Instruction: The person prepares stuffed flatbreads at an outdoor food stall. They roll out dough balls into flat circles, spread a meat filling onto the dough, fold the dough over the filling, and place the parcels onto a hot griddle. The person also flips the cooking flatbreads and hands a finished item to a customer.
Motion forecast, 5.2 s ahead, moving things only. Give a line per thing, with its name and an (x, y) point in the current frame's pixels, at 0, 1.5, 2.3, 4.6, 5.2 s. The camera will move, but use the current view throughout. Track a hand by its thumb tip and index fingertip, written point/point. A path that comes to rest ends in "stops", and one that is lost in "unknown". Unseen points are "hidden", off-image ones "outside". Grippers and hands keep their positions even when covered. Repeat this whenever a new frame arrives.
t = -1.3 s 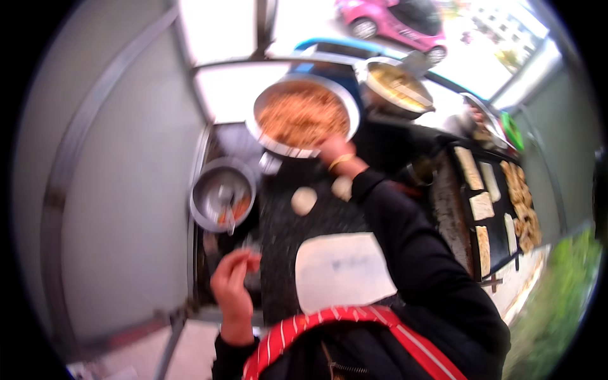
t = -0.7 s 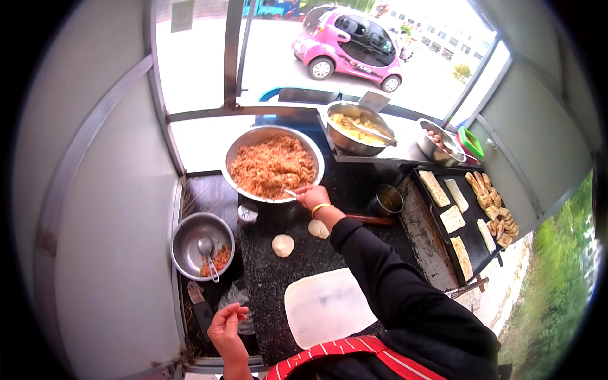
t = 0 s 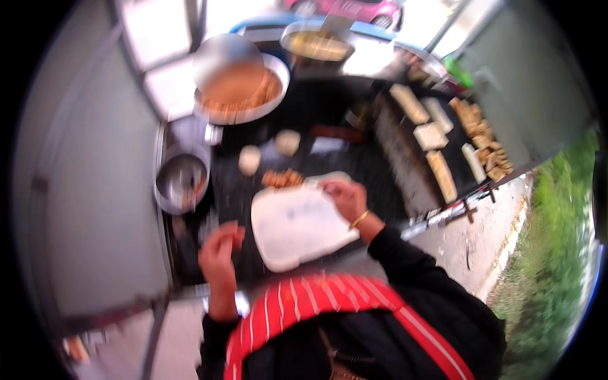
metal serving spoon: (306, 182) (332, 209) hidden (256, 107) hidden
portion of meat filling: (282, 178) (318, 219) (317, 221) stops
left hand: (228, 236)/(234, 226) (315, 226)/(312, 212) (311, 247)/(308, 223) (242, 237)/(239, 223) (257, 246)/(253, 233)
right hand: (326, 191)/(323, 187) (351, 219)/(349, 217) (360, 248)/(356, 244) (259, 107)/(256, 109) (319, 130)/(313, 125)

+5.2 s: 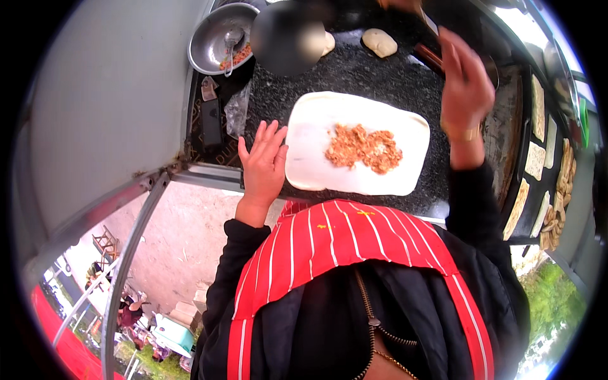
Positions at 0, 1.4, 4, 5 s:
brown printed paper bag: hidden hidden (557, 201) (546, 284)
left hand: (284, 148)/(286, 130) (277, 242)/(292, 205) (531, 258)/(532, 250) (537, 292)/(541, 284)
right hand: (438, 56)/(435, 44) (298, 276)/(287, 255) (558, 205)/(557, 204) (536, 286)/(539, 289)

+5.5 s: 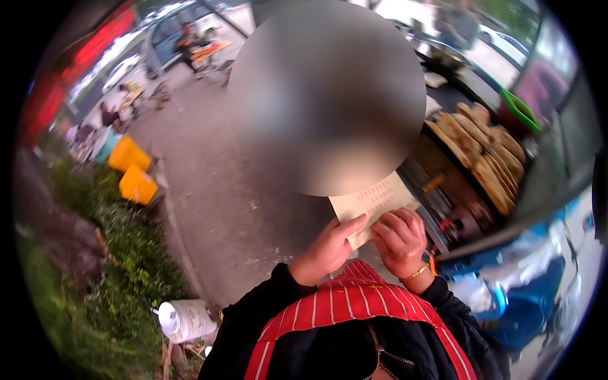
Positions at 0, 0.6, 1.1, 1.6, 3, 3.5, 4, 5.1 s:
brown printed paper bag: (372, 206) (305, 121) (289, 101) (298, 95) (305, 103) (349, 87) (379, 87) (391, 82)
golden stuffed flatbread: hidden hidden hidden hidden (461, 103) (474, 138) (483, 105) (391, 78)
left hand: (361, 220)/(373, 204) (290, 120)/(303, 119) (271, 88)/(282, 90) (281, 88)/(295, 93) (295, 85)/(314, 93) (356, 81)/(359, 83) (361, 63)/(382, 73) (391, 76)/(385, 55)
right hand: (377, 237)/(381, 223) (327, 134)/(322, 127) (299, 116)/(294, 109) (296, 107)/(293, 97) (407, 96)/(411, 95) (477, 160)/(484, 149) (486, 120)/(482, 122) (381, 93)/(398, 91)

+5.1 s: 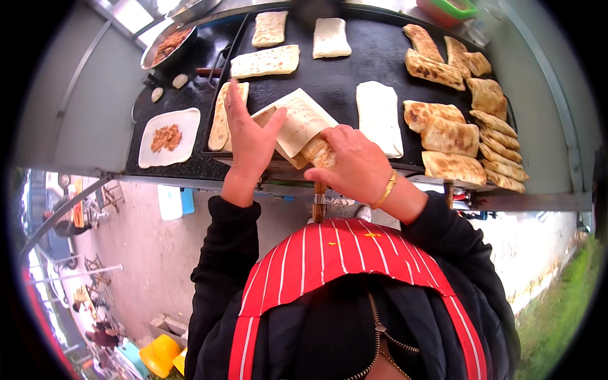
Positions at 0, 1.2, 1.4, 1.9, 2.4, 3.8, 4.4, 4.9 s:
brown printed paper bag: (296, 123) (299, 118) (295, 118) (295, 112) (427, 105) (470, 134) (447, 123) (455, 129)
golden stuffed flatbread: (320, 152) (339, 135) (332, 138) (318, 133) (441, 144) (466, 171) hidden hidden
dark-spotted stuffed flatbread: (434, 69) (434, 69) (434, 69) (434, 69) (434, 69) (491, 185) (470, 164) (461, 146)
left hand: (288, 115)/(241, 83) (306, 155)/(302, 126) (297, 144)/(295, 140) (295, 147)/(281, 119) (398, 125)/(410, 112) (458, 135)/(461, 133) (458, 140)/(471, 132) (444, 101)/(441, 99)
right hand: (315, 173)/(326, 136) (359, 161)/(349, 110) (356, 160)/(357, 122) (314, 159)/(335, 145) (433, 161)/(456, 148) (496, 215)/(500, 186) (482, 159)/(492, 147) (481, 131)/(488, 126)

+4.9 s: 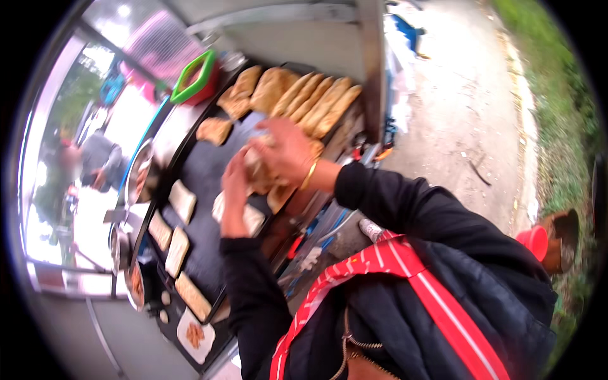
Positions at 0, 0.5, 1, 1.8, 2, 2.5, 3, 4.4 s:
brown printed paper bag: (257, 163) (246, 173) stops
dark-spotted stuffed flatbread: (264, 171) (291, 167) (291, 167) (291, 167) (291, 167) hidden hidden hidden
clear plastic bag: hidden hidden (408, 138) (401, 142) (398, 137) (392, 121) (412, 196) (352, 345)
left hand: (237, 159)/(241, 155) (420, 184)/(418, 176) (410, 142)/(411, 146) (401, 157)/(403, 161) (401, 162)/(403, 165) (408, 121)/(390, 135) (427, 204)/(422, 209) (344, 354)/(324, 356)
right hand: (255, 147)/(260, 133) (397, 133)/(402, 126) (413, 133)/(413, 136) (405, 124)/(408, 124) (405, 120)/(408, 121) (405, 99)/(405, 102) (402, 114)/(399, 109) (338, 331)/(341, 329)

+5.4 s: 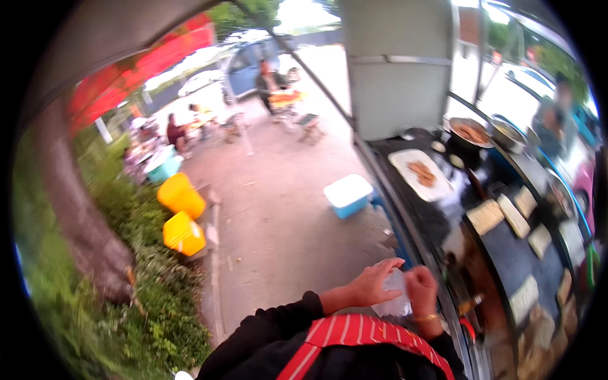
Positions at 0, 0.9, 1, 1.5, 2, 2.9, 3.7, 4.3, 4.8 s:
brown printed paper bag: (537, 314) (537, 314) (537, 325) (534, 321) (540, 318) (377, 210) (423, 165) (486, 139) (542, 148)
golden stuffed flatbread: hidden hidden (530, 348) (525, 342) (534, 344) (373, 219) (439, 157) (474, 117) (527, 129)
dark-spotted stuffed flatbread: hidden hidden (532, 354) (530, 348) (538, 351) (386, 210) (447, 160) (481, 127) (534, 134)
clear plastic bag: (393, 293) (416, 296) (433, 294) (476, 338) (499, 315) (358, 155) (424, 153) (490, 147) (550, 155)
left hand: (397, 287)/(400, 272) (395, 252)/(404, 247) (409, 250)/(419, 243) (517, 334)/(519, 335) (516, 280)/(524, 271) (356, 170)/(374, 153) (427, 134)/(434, 132) (485, 107)/(484, 84) (419, 150)/(423, 149)
right hand: (406, 274)/(408, 278) (534, 303)/(536, 302) (552, 318)/(556, 328) (536, 325)/(533, 322) (548, 337)/(539, 328) (391, 191)/(374, 193) (428, 136)/(429, 136) (505, 112)/(503, 118) (553, 121)/(552, 120)

